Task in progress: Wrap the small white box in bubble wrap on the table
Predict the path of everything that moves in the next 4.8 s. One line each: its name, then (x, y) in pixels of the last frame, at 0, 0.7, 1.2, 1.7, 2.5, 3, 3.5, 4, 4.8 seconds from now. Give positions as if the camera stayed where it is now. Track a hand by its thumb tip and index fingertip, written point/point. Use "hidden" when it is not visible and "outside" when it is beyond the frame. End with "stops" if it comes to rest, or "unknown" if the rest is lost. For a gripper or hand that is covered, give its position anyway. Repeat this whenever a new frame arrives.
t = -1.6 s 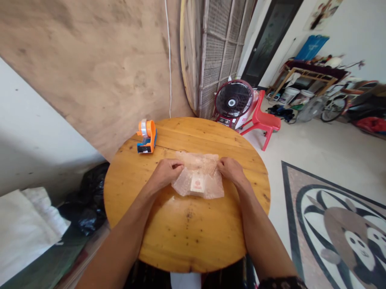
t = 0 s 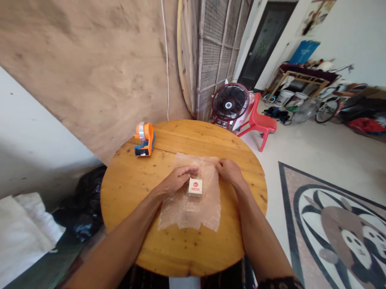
small white box with red logo: (195, 187) (195, 187) (195, 187) (196, 186) (220, 160) (231, 167) stops
sheet of bubble wrap: (192, 192) (190, 192) (192, 193) (192, 193) (189, 192) (187, 191) (187, 186) (188, 183) (190, 184)
left hand: (195, 176)/(199, 171) (193, 180)/(205, 172) (195, 181)/(205, 178) (190, 182)/(201, 168) (190, 184)/(203, 171) (200, 191)/(203, 175) unknown
right hand: (219, 164)/(219, 169) (207, 169)/(201, 170) (196, 174)/(191, 176) (205, 182)/(197, 174) (220, 167)/(219, 159) (220, 160)/(218, 156) (184, 180)/(183, 169) (197, 175)/(198, 158) (196, 174)/(198, 159)

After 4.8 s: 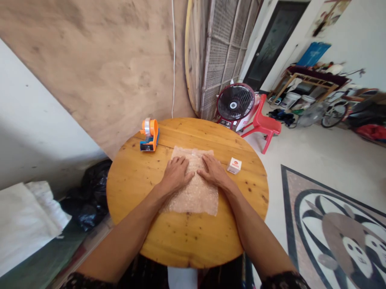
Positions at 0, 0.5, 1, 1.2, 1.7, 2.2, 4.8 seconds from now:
small white box with red logo: (235, 166) (235, 166) (235, 166) (235, 166) (235, 166) (235, 166) (169, 168)
left hand: (192, 173)/(190, 164) (193, 177)/(191, 167) (190, 178)/(188, 164) (187, 184)/(187, 162) (184, 178)/(188, 160) (191, 182)/(197, 174) unknown
right hand: (199, 171)/(201, 157) (201, 171)/(201, 157) (204, 173)/(203, 158) (206, 173)/(202, 158) (207, 173)/(202, 159) (207, 173)/(203, 159) (168, 166)/(169, 159)

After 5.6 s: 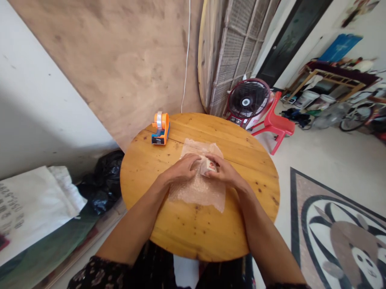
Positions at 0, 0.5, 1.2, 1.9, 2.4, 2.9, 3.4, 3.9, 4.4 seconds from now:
sheet of bubble wrap: (200, 176) (198, 176) (199, 179) (199, 179) (199, 179) (199, 179) (199, 179) (205, 170) (207, 166)
left hand: (192, 171)/(202, 161) (192, 172)/(201, 164) (191, 172)/(202, 162) (191, 172)/(201, 165) (190, 172)/(203, 163) (191, 166)/(204, 158) (196, 209)/(204, 186) (203, 184)/(205, 184) (206, 168)/(205, 168)
right hand: (206, 174)/(204, 157) (205, 175)/(205, 163) (205, 177)/(202, 162) (203, 178)/(201, 163) (203, 180)/(201, 164) (211, 164)/(206, 155) (214, 161)/(206, 156) (214, 159)/(210, 148) (217, 162)/(210, 158)

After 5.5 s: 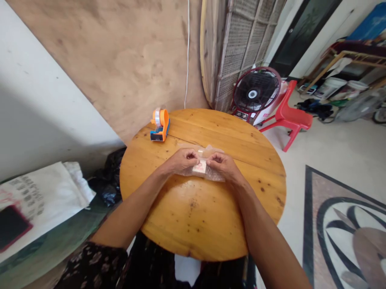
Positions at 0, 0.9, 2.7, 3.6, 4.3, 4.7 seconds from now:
left hand: (200, 162)/(197, 162) (200, 164)/(197, 166) (191, 162)/(187, 163) (200, 173)/(202, 174) stops
right hand: (206, 162)/(210, 164) (203, 168)/(202, 167) (203, 169)/(196, 165) (203, 170)/(199, 163) (208, 163)/(202, 158) (207, 156)/(204, 160)

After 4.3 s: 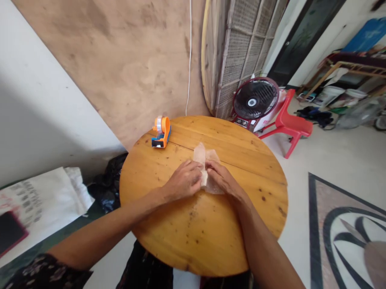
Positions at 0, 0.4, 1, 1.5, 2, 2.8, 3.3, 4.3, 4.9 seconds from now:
sheet of bubble wrap: (206, 169) (206, 170) (210, 173) (208, 172) (205, 171) (207, 171) (207, 172) (203, 168) (196, 168)
right hand: (208, 170)/(202, 166) (207, 163)/(204, 167) (208, 156)/(202, 153) (213, 152)/(208, 147) (216, 180)/(222, 168) (218, 165)/(221, 171) (218, 173)/(217, 178) (209, 175)/(214, 178) (202, 175)/(200, 172)

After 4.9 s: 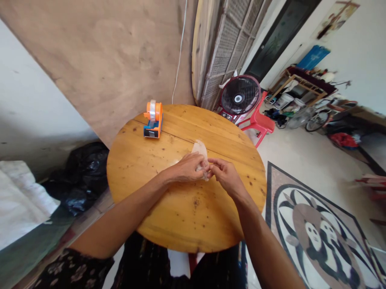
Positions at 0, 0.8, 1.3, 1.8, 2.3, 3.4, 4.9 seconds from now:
left hand: (209, 169)/(204, 170) (198, 163)/(198, 165) (202, 165)/(198, 165) (200, 165)/(198, 165) (204, 152)/(196, 158) (198, 150)/(199, 151) (203, 173)/(207, 158)
right hand: (209, 166)/(204, 163) (204, 173)/(203, 173) (203, 172)/(201, 171) (202, 182)/(200, 166) (205, 177)/(199, 167) (204, 178)/(202, 166) (204, 173)/(203, 159)

